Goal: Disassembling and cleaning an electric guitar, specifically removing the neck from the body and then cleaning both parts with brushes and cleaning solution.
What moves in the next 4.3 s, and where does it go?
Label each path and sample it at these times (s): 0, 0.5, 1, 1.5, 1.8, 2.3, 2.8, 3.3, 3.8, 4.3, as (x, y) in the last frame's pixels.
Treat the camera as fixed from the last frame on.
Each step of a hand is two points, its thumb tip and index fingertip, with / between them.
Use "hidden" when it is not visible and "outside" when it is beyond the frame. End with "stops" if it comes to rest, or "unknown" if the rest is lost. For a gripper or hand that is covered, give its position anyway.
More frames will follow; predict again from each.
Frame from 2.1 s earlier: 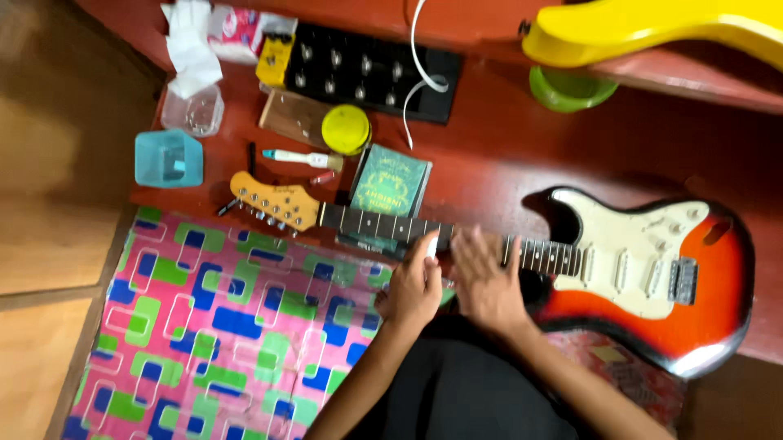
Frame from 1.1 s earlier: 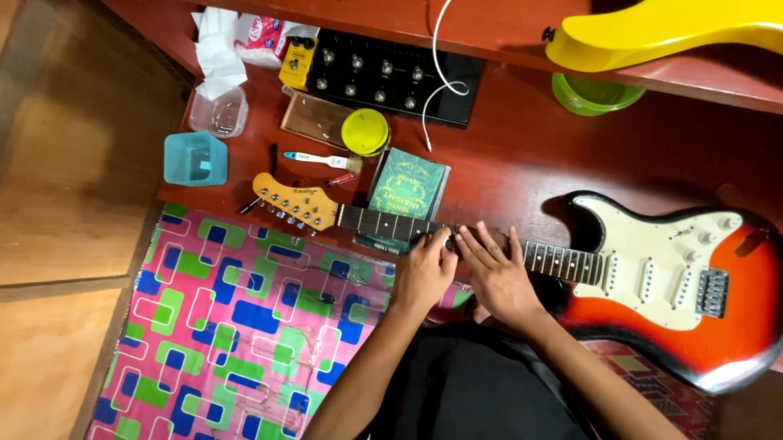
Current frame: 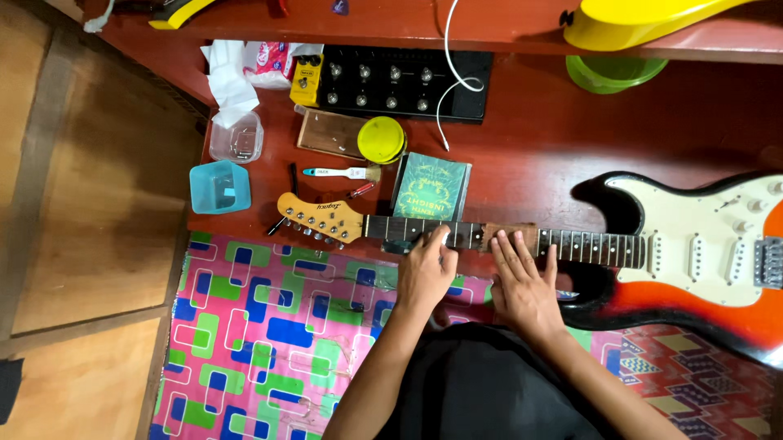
small white-capped bottle: (443, 240) (426, 253) (411, 257) (412, 250) (401, 244) (385, 234) (370, 226) (345, 240) (311, 229) hidden
brown cleaning cloth: (509, 237) (499, 235) (469, 237) (454, 231) (454, 228) (455, 227) (451, 224) (439, 214) (395, 217) (370, 220)
left hand: (441, 250)/(449, 232) (425, 267)/(435, 240) (414, 270)/(408, 231) (412, 262)/(409, 231) (426, 245)/(429, 226) (407, 241)/(407, 222) (373, 237)/(373, 219) (341, 251)/(350, 230) (310, 244)/(317, 215) (322, 225)/(329, 208)
right hand: (497, 283)/(492, 241) (482, 277)/(480, 231) (449, 281)/(447, 234) (439, 258)/(436, 216) (457, 275)/(438, 234) (458, 268)/(434, 229) (445, 278)/(428, 234) (412, 266)/(406, 221) (375, 262)/(365, 221) (373, 257)/(359, 222)

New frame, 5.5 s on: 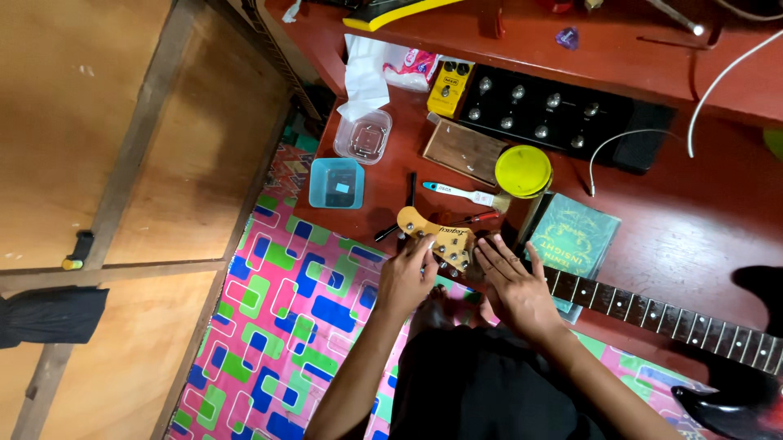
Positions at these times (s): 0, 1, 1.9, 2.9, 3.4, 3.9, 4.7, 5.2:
small white-capped bottle: (428, 249) (438, 268) hidden hidden (423, 280) (379, 262) (366, 239) (370, 237)
brown cleaning cloth: (495, 247) (495, 253) (496, 252) (493, 257) (486, 236) (460, 235) (420, 233) (409, 219)
left hand: (426, 257)/(434, 238) (442, 278)/(434, 256) (446, 261)/(452, 247) (466, 278)/(476, 263) (426, 290)/(432, 271) (380, 268)/(387, 246) (365, 243)/(377, 225) (373, 245)/(385, 230)
right hand: (491, 284)/(474, 252) (489, 284)/(477, 252) (489, 284)/(475, 252) (493, 281)/(483, 258) (472, 264)/(462, 242) (410, 241)/(398, 218) (424, 261)/(420, 250) (411, 225)/(417, 224)

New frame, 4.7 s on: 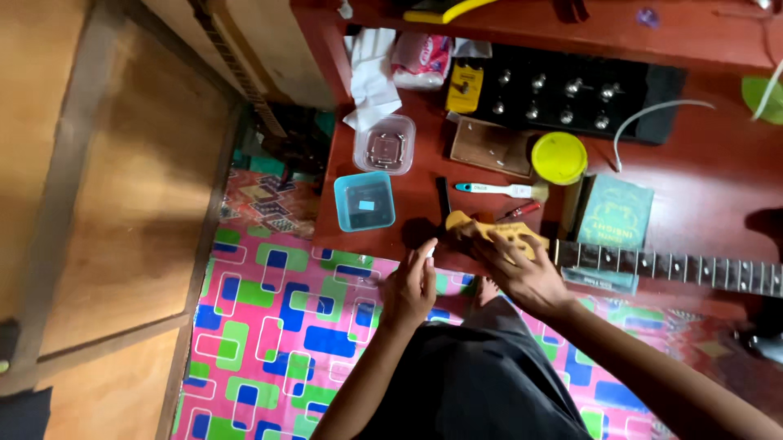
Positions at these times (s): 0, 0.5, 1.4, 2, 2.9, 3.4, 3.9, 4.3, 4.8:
small white-capped bottle: (429, 254) (436, 252) (448, 247) (458, 254) (482, 256) hidden hidden hidden hidden
brown cleaning cloth: (477, 237) (459, 224) (490, 229) (490, 245) (509, 247) (624, 288) (629, 277) (623, 278) (613, 282)
left hand: (430, 260)/(439, 237) (436, 260)/(446, 241) (451, 253)/(465, 230) (465, 262)/(474, 239) (494, 261)/(504, 238) (519, 277)/(522, 254) (503, 264)/(503, 247) (492, 264)/(492, 250) (492, 258)/(491, 246)
right hand: (490, 265)/(481, 254) (462, 230)/(469, 228) (491, 240)/(496, 231) (502, 250)/(496, 241) (524, 255)/(527, 253) (626, 289)/(637, 292) (629, 274)/(638, 274) (620, 280)/(631, 280) (608, 284)/(622, 285)

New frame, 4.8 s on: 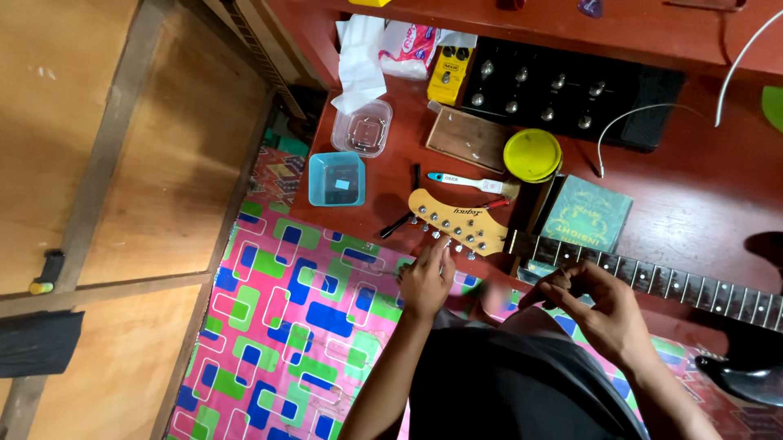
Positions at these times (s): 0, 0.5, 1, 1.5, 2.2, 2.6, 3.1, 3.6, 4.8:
small white-capped bottle: hidden hidden hidden (402, 225) (394, 208) stops
brown cleaning cloth: (551, 288) (531, 285) (509, 280) (483, 264) (462, 275) (454, 272) (478, 273) (477, 270) (462, 256)
left hand: (445, 250)/(447, 239) (441, 250)/(446, 238) (424, 236)/(426, 221) (397, 222)/(402, 208) (389, 210)/(392, 195) (385, 213)/(391, 192) (475, 280)/(477, 275) (467, 264)/(472, 268) (467, 265)/(468, 265)
right hand: (545, 290)/(559, 292) (529, 284)/(539, 287) (503, 279)/(512, 283) (469, 264)/(480, 260) (471, 265)/(471, 267) (466, 284)/(462, 279) (487, 271)/(488, 273) (480, 284)/(485, 279) (473, 265)/(483, 262)

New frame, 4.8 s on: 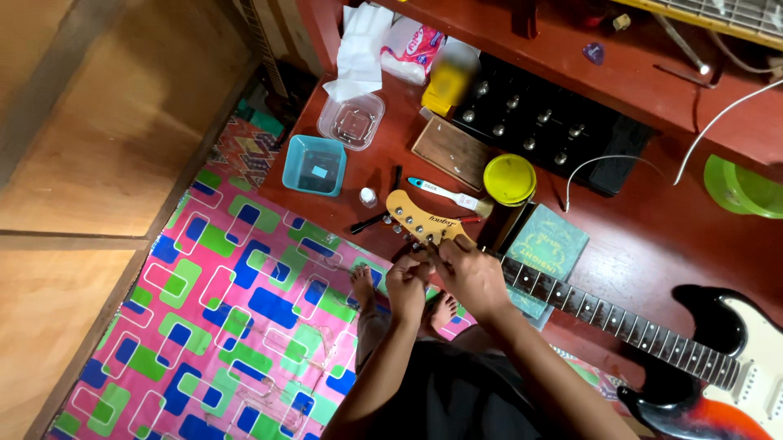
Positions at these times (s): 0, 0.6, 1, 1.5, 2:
brown cleaning cloth: (427, 254) (415, 247) (409, 231) (405, 227) (402, 233)
left hand: (430, 265)/(431, 264) (414, 259)/(421, 252) (405, 244)/(409, 236) (401, 233)/(404, 229) (383, 224)/(378, 225)
right hand: (437, 264)/(447, 263) (424, 263)/(437, 260) (419, 252)/(429, 249) stops

